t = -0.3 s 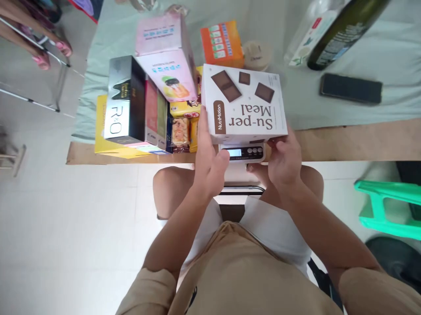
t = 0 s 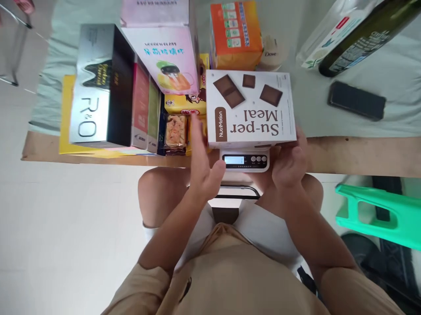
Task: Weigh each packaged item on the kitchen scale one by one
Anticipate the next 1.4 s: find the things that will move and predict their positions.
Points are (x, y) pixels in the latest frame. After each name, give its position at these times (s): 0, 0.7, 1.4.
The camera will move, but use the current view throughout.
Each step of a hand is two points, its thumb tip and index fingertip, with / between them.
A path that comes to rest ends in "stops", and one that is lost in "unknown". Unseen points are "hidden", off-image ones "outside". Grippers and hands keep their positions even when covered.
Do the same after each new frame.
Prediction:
left hand: (223, 168)/(200, 118) (182, 151)/(189, 159) (201, 158)/(193, 127)
right hand: (297, 145)/(288, 125) (310, 145)/(297, 137) (306, 148)/(298, 136)

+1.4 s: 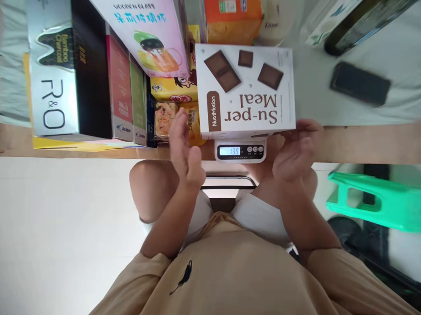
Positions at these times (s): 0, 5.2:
left hand: (192, 150)/(182, 115) (221, 115)/(221, 77)

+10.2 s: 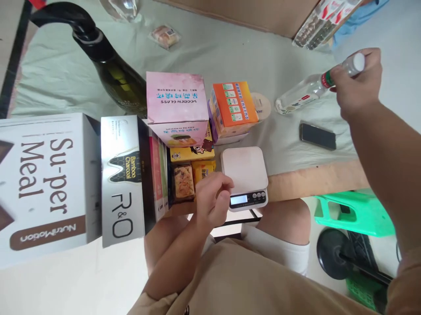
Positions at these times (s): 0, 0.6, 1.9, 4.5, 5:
clear plastic water bottle: hidden (339, 164) (259, 155) stops
left hand: (229, 192)/(234, 194) (276, 219)/(269, 180) (238, 188)/(231, 155) unknown

